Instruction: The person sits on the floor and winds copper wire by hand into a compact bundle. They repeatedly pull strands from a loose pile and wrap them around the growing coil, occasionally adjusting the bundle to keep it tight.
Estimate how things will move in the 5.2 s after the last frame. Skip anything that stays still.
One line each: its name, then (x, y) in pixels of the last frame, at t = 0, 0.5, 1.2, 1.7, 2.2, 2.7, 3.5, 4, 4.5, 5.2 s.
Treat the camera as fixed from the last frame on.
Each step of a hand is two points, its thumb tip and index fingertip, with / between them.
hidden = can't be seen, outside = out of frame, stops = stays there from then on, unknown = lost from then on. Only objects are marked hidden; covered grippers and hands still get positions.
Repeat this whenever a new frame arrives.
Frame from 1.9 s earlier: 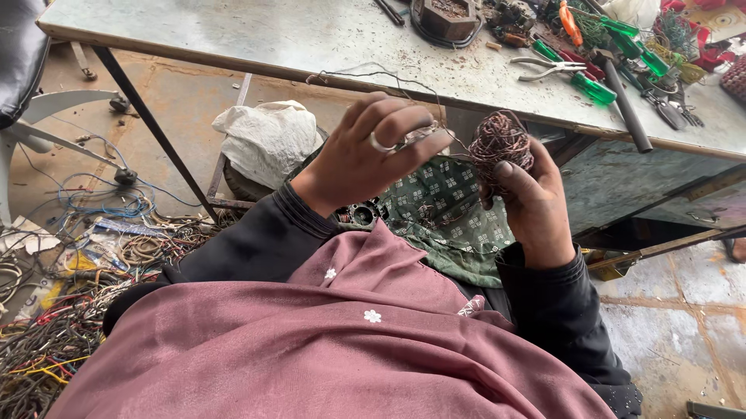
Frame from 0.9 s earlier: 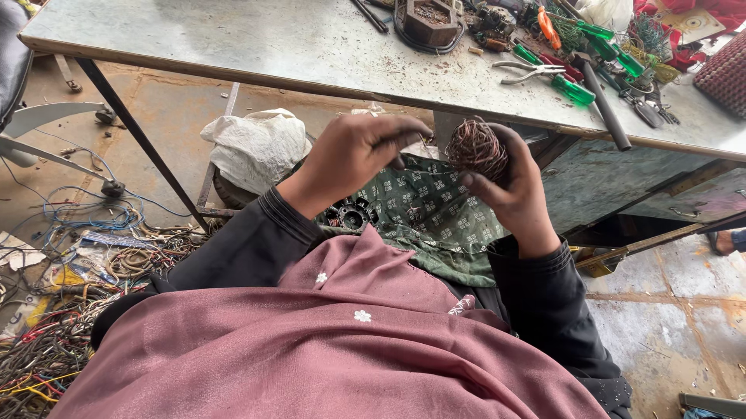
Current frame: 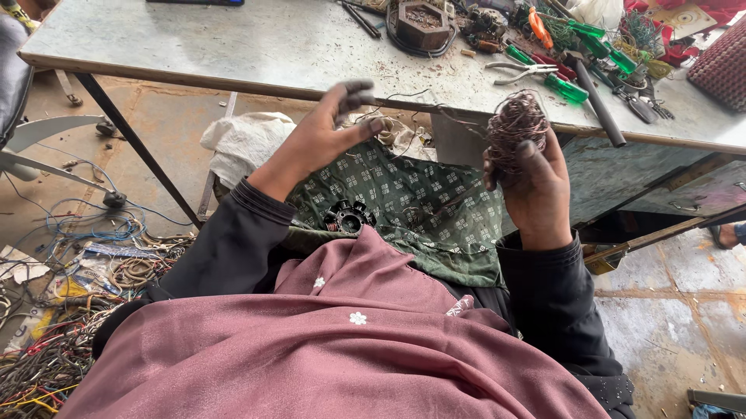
copper wire bundle: (516, 132) (551, 120) (508, 135) (467, 171) (516, 156) (622, 123) (663, 151) (617, 174) (410, 243) (508, 137)
left hand: (378, 128)/(370, 86) (364, 126)/(372, 130) (229, 34)/(277, 4) (319, 74)/outside (292, 88)/(271, 96) (329, 194)/(345, 180) (314, 184)/(316, 181) (347, 114)/(345, 115) (334, 89)/(319, 93) (445, 251)/(481, 225)
right hand: (529, 144)/(519, 116) (570, 124)/(553, 112) (488, 150)/(517, 113) (455, 193)/(471, 144) (494, 183)/(535, 128) (585, 132)/(658, 99) (612, 166)/(719, 130) (666, 158)/(619, 133) (418, 266)/(413, 221) (541, 131)/(514, 114)

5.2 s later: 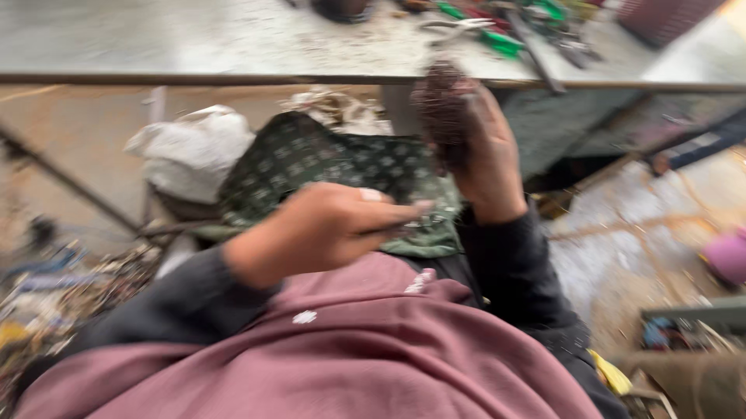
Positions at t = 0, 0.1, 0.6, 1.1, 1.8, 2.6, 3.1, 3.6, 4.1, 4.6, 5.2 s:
copper wire bundle: (445, 111) (455, 111) (414, 209) (418, 138) (487, 117) (415, 191) (415, 145) (444, 126) (494, 111) (632, 99) (590, 96)
left hand: (394, 235)/(425, 204) (404, 228)/(436, 194) (369, 170)/(363, 162) (372, 177)/(376, 120) (406, 189)/(423, 168) (374, 168)/(369, 156) (378, 175)/(379, 133) (382, 184)/(388, 144) (348, 137)/(358, 136) (356, 158)/(360, 156) (397, 208)/(404, 151)
right hand: (475, 101)/(449, 87) (489, 95)/(447, 89) (424, 238)/(410, 183) (399, 159)/(427, 106) (523, 114)/(490, 97) (410, 215)/(415, 165) (394, 169)/(407, 112) (431, 147)/(446, 94) (497, 119)/(503, 87) (662, 112)/(626, 102) (609, 121)/(567, 108)

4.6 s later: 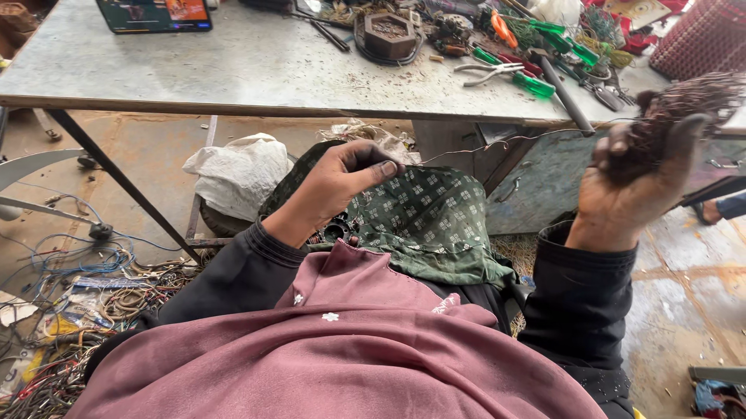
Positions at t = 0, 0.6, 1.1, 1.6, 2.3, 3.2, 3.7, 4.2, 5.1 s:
copper wire bundle: (670, 122) (624, 119) (578, 124) (446, 220) (476, 145) (443, 201) (458, 158) (439, 156) (472, 145)
left hand: (391, 170)/(395, 168) (427, 218)/(437, 164) (462, 243)/(478, 232) (406, 163)/(397, 161) (438, 203)/(451, 187) (426, 185)/(418, 181) (436, 202)/(430, 142) (414, 180)/(403, 153) (434, 202)/(434, 179)
right hand: (702, 136)/(663, 125) (645, 143)/(601, 129) (618, 136)/(585, 108) (446, 245)/(449, 191) (504, 137)/(489, 117) (434, 226)/(445, 174) (446, 160)/(460, 126) (453, 168)/(443, 135) (509, 139)/(481, 119)

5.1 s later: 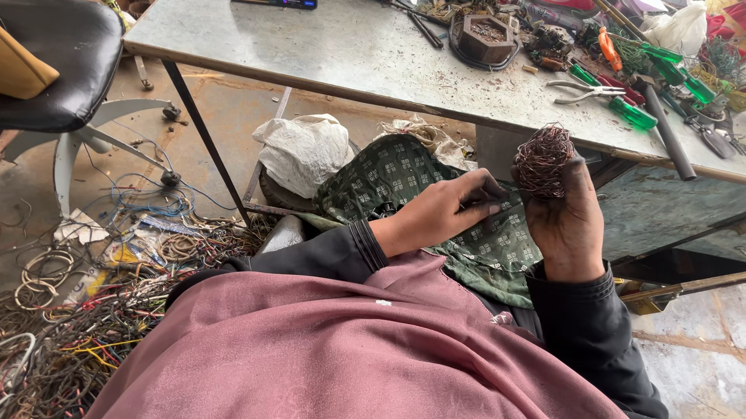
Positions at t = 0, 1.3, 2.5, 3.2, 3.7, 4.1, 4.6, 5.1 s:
copper wire bundle: (543, 163) (490, 205) (476, 229) (495, 214) (533, 195) (528, 201) (535, 212) (463, 230)
left hand: (494, 213)/(498, 190) (478, 201)/(472, 191) (448, 173)/(446, 167) (464, 201)/(465, 192) (452, 181)/(447, 177) (456, 187)/(459, 160) (468, 186)/(480, 172) (462, 185)/(453, 175)
right hand: (587, 162)/(558, 138) (477, 222)/(500, 178) (471, 247)/(469, 206) (502, 230)/(485, 188) (551, 189)/(521, 164) (538, 213)/(525, 169) (538, 233)/(527, 185) (453, 251)/(475, 190)

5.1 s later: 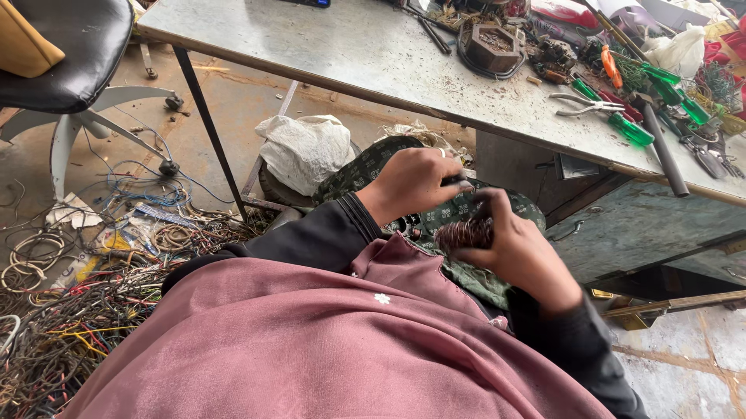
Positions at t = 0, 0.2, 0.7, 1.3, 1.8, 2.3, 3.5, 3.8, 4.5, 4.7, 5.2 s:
copper wire bundle: (465, 235) (476, 207) (518, 172) (490, 195) (488, 211) (455, 235) (452, 201) (455, 197) (453, 156) (441, 155) (360, 75)
black motor stator: (402, 225) (402, 225) (402, 225) (402, 225) (402, 225) (402, 225) (402, 225) (407, 225) (418, 225) (417, 221) (414, 220)
left hand: (467, 191)/(458, 180) (467, 192)/(455, 184) (484, 199)/(485, 176) (456, 205)/(462, 212) (451, 208)/(454, 212) (441, 217)/(445, 212) (425, 215)/(464, 163) (447, 217)/(463, 164) (463, 187)/(454, 134) (444, 183)/(443, 130) (382, 96)/(354, 68)
right hand: (454, 255)/(479, 197) (456, 221)/(491, 167) (503, 182)/(524, 150) (506, 204)/(496, 167) (510, 221)/(492, 179) (452, 256)/(451, 217) (438, 217)/(466, 187) (439, 217)/(477, 179) (408, 230)/(418, 196) (409, 231)/(414, 204) (422, 217)/(423, 204)

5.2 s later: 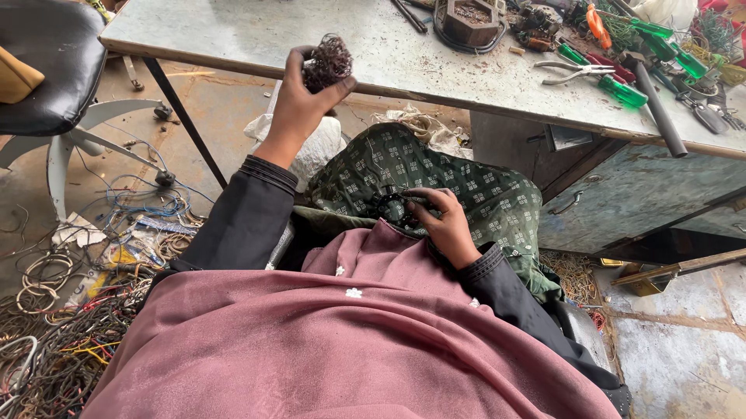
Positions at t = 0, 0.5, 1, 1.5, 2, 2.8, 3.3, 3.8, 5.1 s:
copper wire bundle: (328, 65) (347, 146) (376, 181) (382, 161) (412, 183) (366, 143) (352, 139) (354, 163) (428, 124)
black motor stator: (395, 208) (402, 204) (415, 207) (408, 217) (419, 218) (432, 196) (408, 192) (411, 202) (362, 134)
left hand: (351, 84)/(323, 58) (350, 117)/(365, 138) (355, 178)/(374, 178) (386, 187)/(373, 146) (397, 211)/(416, 183) (375, 186)/(387, 148) (373, 179)/(375, 144) (367, 176)/(365, 145) (366, 149)/(364, 139)
right hand: (410, 204)/(410, 191) (417, 195)/(412, 189) (408, 194)/(405, 184) (396, 220)/(391, 200) (409, 205)/(404, 186) (400, 201)/(422, 152) (390, 212)/(398, 173) (400, 199)/(414, 160) (438, 135)/(433, 105)

